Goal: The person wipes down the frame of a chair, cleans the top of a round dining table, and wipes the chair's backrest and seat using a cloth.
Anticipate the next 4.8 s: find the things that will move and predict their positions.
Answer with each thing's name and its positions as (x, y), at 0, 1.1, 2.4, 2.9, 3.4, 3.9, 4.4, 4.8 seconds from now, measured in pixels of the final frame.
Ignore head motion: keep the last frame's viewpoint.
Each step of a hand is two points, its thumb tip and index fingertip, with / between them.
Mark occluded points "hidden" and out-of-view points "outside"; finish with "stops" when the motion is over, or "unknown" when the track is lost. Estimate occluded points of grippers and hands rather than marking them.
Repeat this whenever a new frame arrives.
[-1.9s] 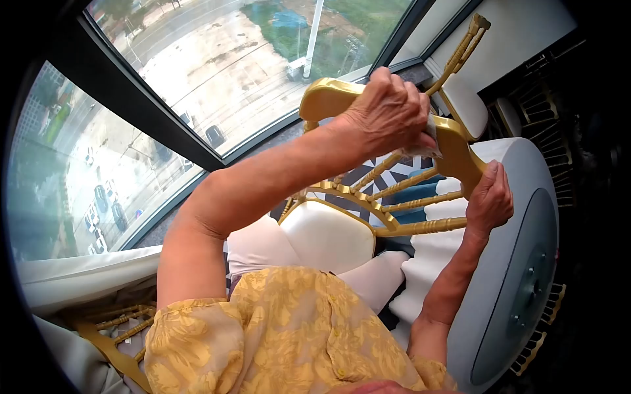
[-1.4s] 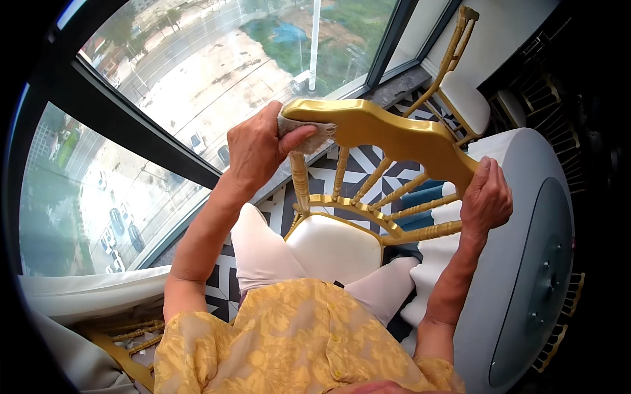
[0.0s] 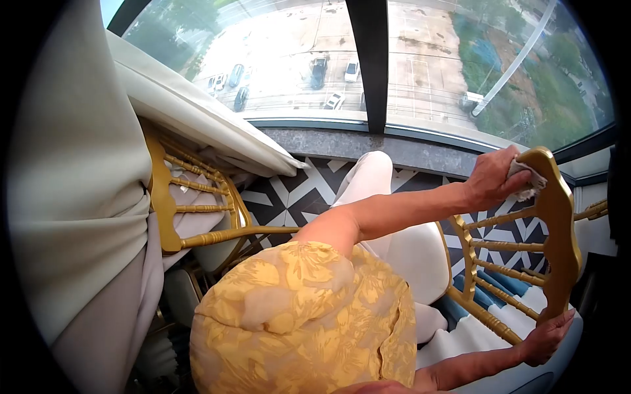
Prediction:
small grey-white cloth: (525, 179) (493, 187) (493, 249) (504, 287) (565, 270) (564, 255) (506, 366) outside
left hand: (526, 181)/(519, 165) (492, 191)/(488, 177) (490, 238)/(498, 234) (503, 283)/(489, 273) (586, 244)/(580, 229) (596, 221)/(566, 196) (589, 227)/(572, 201) (583, 220)/(571, 193)
right hand: (568, 311)/(571, 313) (570, 309)/(568, 309) (519, 298)/(529, 297) (520, 295)/(519, 291) (575, 287)/(585, 285) (566, 261)/(571, 276) (510, 369)/(510, 374) outside

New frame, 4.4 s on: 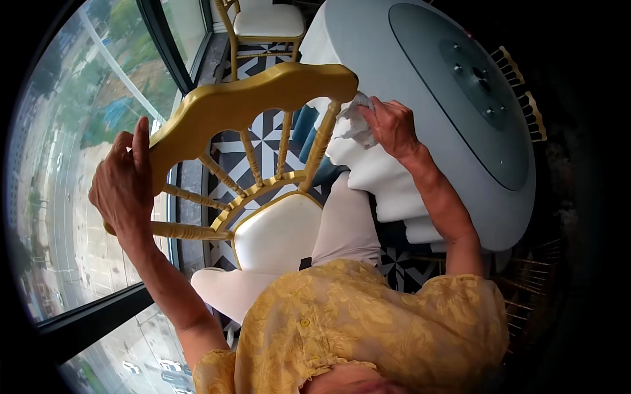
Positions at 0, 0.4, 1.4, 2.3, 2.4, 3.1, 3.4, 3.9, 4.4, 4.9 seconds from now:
small grey-white cloth: (359, 118) (448, 141) (457, 215) (360, 78) (411, 85) (431, 72) (452, 101) (496, 165) (460, 113) (439, 84)
left hand: (141, 122)/(135, 148) (143, 129)/(133, 145) (143, 125)/(131, 136) (140, 126)/(135, 150) (138, 128)/(135, 152) (133, 127)/(130, 153) (135, 131)/(134, 156) stops
right hand: (363, 110)/(371, 104) (442, 142)/(444, 128) (460, 235)/(452, 224) (371, 85)/(358, 76) (439, 91)/(429, 76) (419, 68)/(428, 66) (453, 106)/(459, 97) (490, 158)/(497, 157) (447, 105)/(457, 101) (442, 89)/(443, 82)

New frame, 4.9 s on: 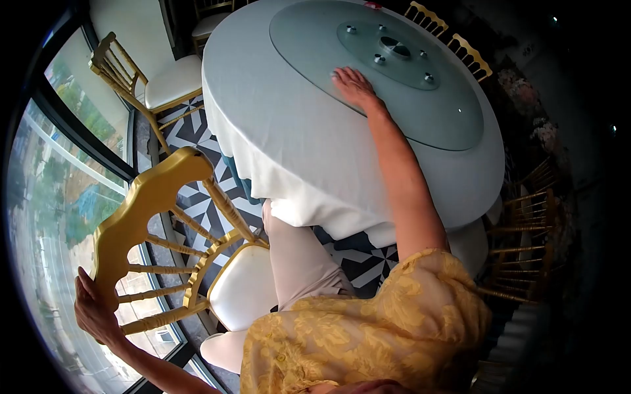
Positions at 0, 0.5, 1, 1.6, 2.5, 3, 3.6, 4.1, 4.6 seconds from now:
small grey-white cloth: (341, 77) (443, 133) (331, 77) (446, 126) (368, 79) (384, 106) (380, 102) (430, 134) (347, 94)
left hand: (79, 273)/(89, 283) (81, 272)/(85, 276) (80, 271)/(87, 283) (81, 273)/(85, 277) (81, 274)/(87, 280) (80, 269)/(89, 283) (82, 273)/(90, 283) (81, 272)/(88, 281) (85, 276)/(76, 271)
right hand: (344, 81)/(346, 71) (432, 129)/(440, 122) (310, 79)/(317, 67) (441, 122)/(447, 119) (361, 79)/(363, 72) (371, 103)/(383, 94) (373, 106)/(382, 93) (421, 141)/(432, 126) (326, 105)/(346, 83)

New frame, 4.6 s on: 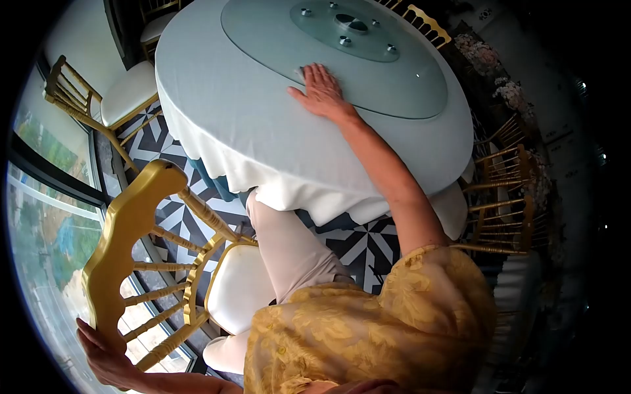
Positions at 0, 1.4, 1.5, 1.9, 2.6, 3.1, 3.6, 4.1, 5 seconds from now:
small grey-white cloth: (311, 76) (328, 71) (302, 61) (314, 59) (334, 70) (301, 51) (411, 103) (292, 62) (400, 91)
left hand: (85, 324)/(76, 321) (93, 332)/(69, 319) (93, 331)/(69, 318) (87, 326)/(76, 322) (84, 325)/(77, 324) (81, 327)/(90, 330) (83, 323)/(81, 323) (82, 324)/(78, 324) (81, 323)/(86, 326)
right hand: (290, 90)/(308, 66) (303, 76)/(321, 60) (275, 67)/(294, 51) (302, 63)/(311, 54) (308, 75)/(328, 61) (292, 52)/(301, 48) (401, 103)/(415, 99) (279, 70)/(287, 54) (391, 90)/(401, 86)

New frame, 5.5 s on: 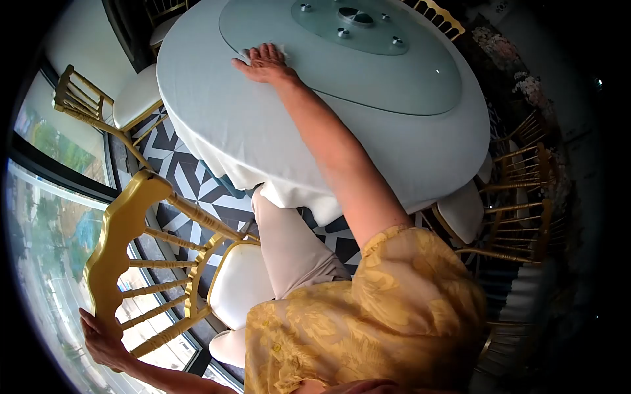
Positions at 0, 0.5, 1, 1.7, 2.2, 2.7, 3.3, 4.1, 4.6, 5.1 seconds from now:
small grey-white cloth: (258, 55) (396, 78) (361, 82) (303, 156) (429, 152) (456, 159) (339, 80) (373, 88) (415, 99) (352, 87)
round glass turntable: (351, 25) (350, 25) (345, 41) (353, 68) (353, 68) (353, 68) (354, 25) (351, 25) (341, 23) (330, 20)
right hand: (234, 62)/(254, 48) (385, 79)/(394, 73) (338, 89)/(355, 73) (326, 179)/(297, 162) (435, 171)/(427, 144) (458, 169)/(455, 152) (334, 86)/(341, 72) (367, 101)/(378, 82) (412, 112)/(418, 96) (357, 101)/(358, 83)

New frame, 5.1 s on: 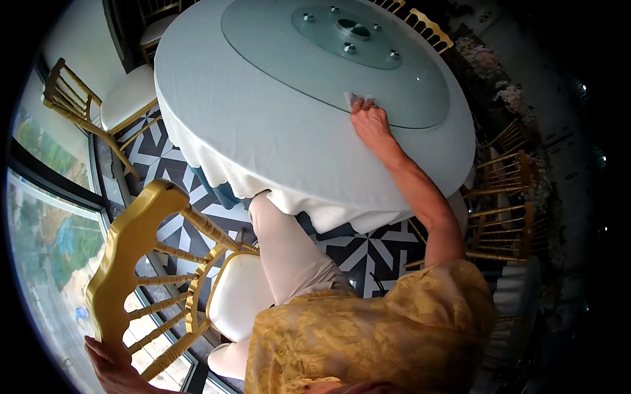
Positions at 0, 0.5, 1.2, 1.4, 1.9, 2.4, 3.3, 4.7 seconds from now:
small grey-white cloth: (357, 100) (330, 79) (303, 85) (270, 84) (440, 116) (325, 79) hidden hidden
round glass turntable: (349, 36) (364, 37) (373, 38) (376, 40) (359, 38) (388, 41) (237, 102) (237, 102)
left hand: (90, 337)/(89, 337) (90, 340)/(85, 340) (94, 338)/(78, 336) (94, 341)/(78, 340) (88, 339)/(111, 358) (92, 343)/(89, 347) unknown
right hand: (361, 115)/(363, 98) (325, 90)/(335, 74) (291, 101)/(301, 79) (272, 99)/(275, 75) (434, 125)/(439, 123) (321, 116)/(326, 87) unknown

